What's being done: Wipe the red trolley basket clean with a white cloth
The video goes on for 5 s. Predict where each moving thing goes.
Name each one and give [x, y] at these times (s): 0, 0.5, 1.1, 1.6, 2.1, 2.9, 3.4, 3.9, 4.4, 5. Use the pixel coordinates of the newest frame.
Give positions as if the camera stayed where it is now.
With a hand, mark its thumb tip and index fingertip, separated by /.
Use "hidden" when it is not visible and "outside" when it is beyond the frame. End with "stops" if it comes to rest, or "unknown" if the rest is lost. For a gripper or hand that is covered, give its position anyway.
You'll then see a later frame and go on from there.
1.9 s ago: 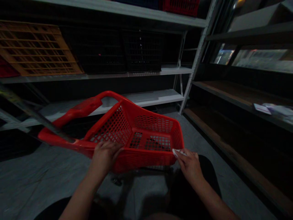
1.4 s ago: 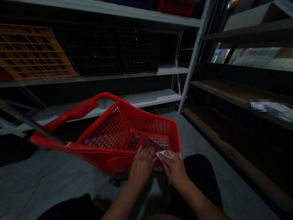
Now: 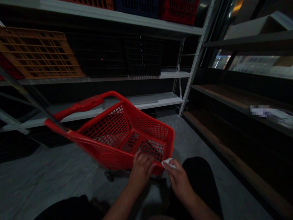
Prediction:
red shopping trolley: [126, 134] [125, 134] [124, 134] [124, 135] [124, 135] [123, 136] [123, 137] [121, 137] [121, 138] [123, 138]
white cloth: [168, 163] [168, 159] [163, 165] [160, 164] [160, 167] [166, 149] [157, 162] [154, 163] [155, 163] [158, 162]
left hand: [154, 163]/[156, 160] [151, 166]/[152, 163] [148, 168]/[148, 165] [147, 172]/[145, 169] [146, 178]/[138, 174] [143, 178]/[137, 174] [155, 173]/[155, 174] [151, 177]/[148, 180] [150, 179]/[148, 182] [147, 178]/[144, 181]
right hand: [169, 169]/[162, 162] [168, 162]/[162, 158] [164, 168]/[158, 164] [163, 167]/[157, 164] [163, 168]/[157, 167] [167, 152]/[163, 150] [159, 163]/[155, 161] [157, 164]/[152, 164] [158, 162]/[155, 163] [160, 160]/[157, 161]

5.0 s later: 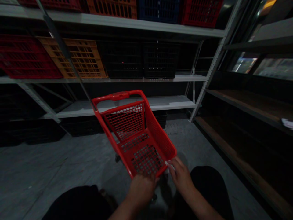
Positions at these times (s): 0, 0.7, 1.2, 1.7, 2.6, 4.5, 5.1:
red shopping trolley: [136, 136] [137, 136] [139, 136] [140, 136] [139, 137] [145, 139] [146, 136]
white cloth: [168, 164] [173, 159] [173, 158] [167, 169] [159, 174] [162, 156] [155, 156]
left hand: [156, 178]/[153, 180] [149, 181]/[146, 183] [144, 187]/[141, 189] [138, 183]/[140, 183] [155, 177]/[155, 177] [140, 191]/[136, 185] [146, 173]/[149, 167]
right hand: [170, 163]/[167, 163] [173, 160]/[170, 161] [174, 158]/[172, 159] [168, 172]/[164, 170] [161, 174]/[156, 175] [162, 153]/[160, 154] [158, 157]/[154, 156]

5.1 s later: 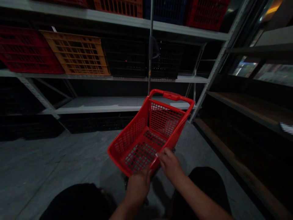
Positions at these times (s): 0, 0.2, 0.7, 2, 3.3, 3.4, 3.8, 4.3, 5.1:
white cloth: [158, 155] [164, 147] [163, 147] [158, 151] [181, 131] [185, 128] [170, 136] [172, 135] [163, 141]
left hand: [148, 171]/[151, 166] [149, 173]/[151, 168] [145, 176]/[146, 171] [130, 179]/[133, 172] [153, 154]/[152, 156] [152, 154]/[152, 155] [151, 154]/[151, 154] [147, 155]/[147, 156] [140, 157]/[141, 157]
right hand: [161, 156]/[157, 155] [165, 151]/[161, 150] [165, 150]/[160, 149] [160, 152]/[155, 153] [182, 132]/[179, 130] [186, 129]/[183, 127] [174, 142]/[167, 137] [176, 142]/[169, 135] [169, 148]/[162, 141]

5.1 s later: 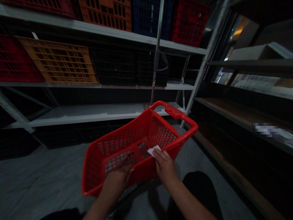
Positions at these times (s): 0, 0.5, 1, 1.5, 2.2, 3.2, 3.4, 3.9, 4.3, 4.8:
red shopping trolley: [138, 150] [133, 150] [129, 153] [124, 155] [121, 155] [118, 156] [117, 156] [113, 156] [112, 154] [114, 153]
white cloth: [154, 150] [167, 141] [170, 145] [159, 151] [152, 155] [170, 152] [169, 153] [156, 161] [154, 153] [155, 149]
left hand: [131, 170]/[132, 170] [119, 169]/[120, 171] [110, 172]/[113, 171] [151, 158]/[150, 154] [142, 162]/[142, 156] [132, 168]/[132, 160] [130, 169]/[131, 157] [158, 180]/[149, 155] [155, 179]/[148, 164] [152, 180]/[146, 166]
right hand: [160, 157]/[153, 150] [170, 148]/[164, 141] [175, 150]/[170, 143] [166, 156]/[159, 151] [158, 157]/[154, 159] [178, 159]/[169, 157] [176, 161]/[167, 157] [163, 167]/[155, 162] [160, 158]/[153, 156] [160, 153]/[154, 151]

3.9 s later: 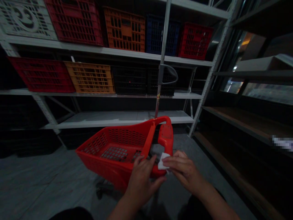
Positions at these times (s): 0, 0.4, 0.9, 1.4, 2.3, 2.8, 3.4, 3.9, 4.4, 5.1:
red shopping trolley: [128, 154] [128, 153] [129, 151] [131, 153] [133, 150] [137, 149] [135, 148] [135, 148] [136, 146] [139, 147]
white cloth: [163, 161] [162, 154] [163, 151] [161, 151] [159, 140] [168, 137] [162, 145] [172, 143] [171, 144] [167, 157]
left hand: [165, 180]/[158, 156] [163, 179]/[157, 164] [160, 180]/[155, 166] [158, 193]/[144, 180] [141, 196]/[132, 184] [128, 187]/[125, 177] [159, 162]/[151, 146] [152, 162]/[143, 148] [138, 171]/[134, 149] [119, 169]/[121, 151]
right hand: [170, 167]/[163, 162] [168, 160]/[161, 157] [168, 155]/[162, 152] [167, 157]/[159, 153] [164, 145]/[157, 142] [171, 140]/[165, 137] [169, 149]/[163, 143] [176, 147]/[170, 142] [176, 145]/[169, 143] [173, 161]/[167, 158]

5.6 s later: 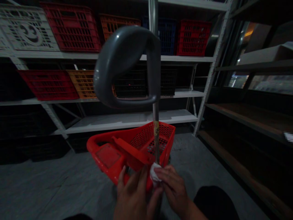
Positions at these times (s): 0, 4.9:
red shopping trolley: [135, 152] [139, 158]
white cloth: [155, 173] [161, 206]
left hand: [158, 190]/[155, 170] [156, 207]/[156, 190]
right hand: [163, 183]/[156, 178] [161, 202]/[157, 196]

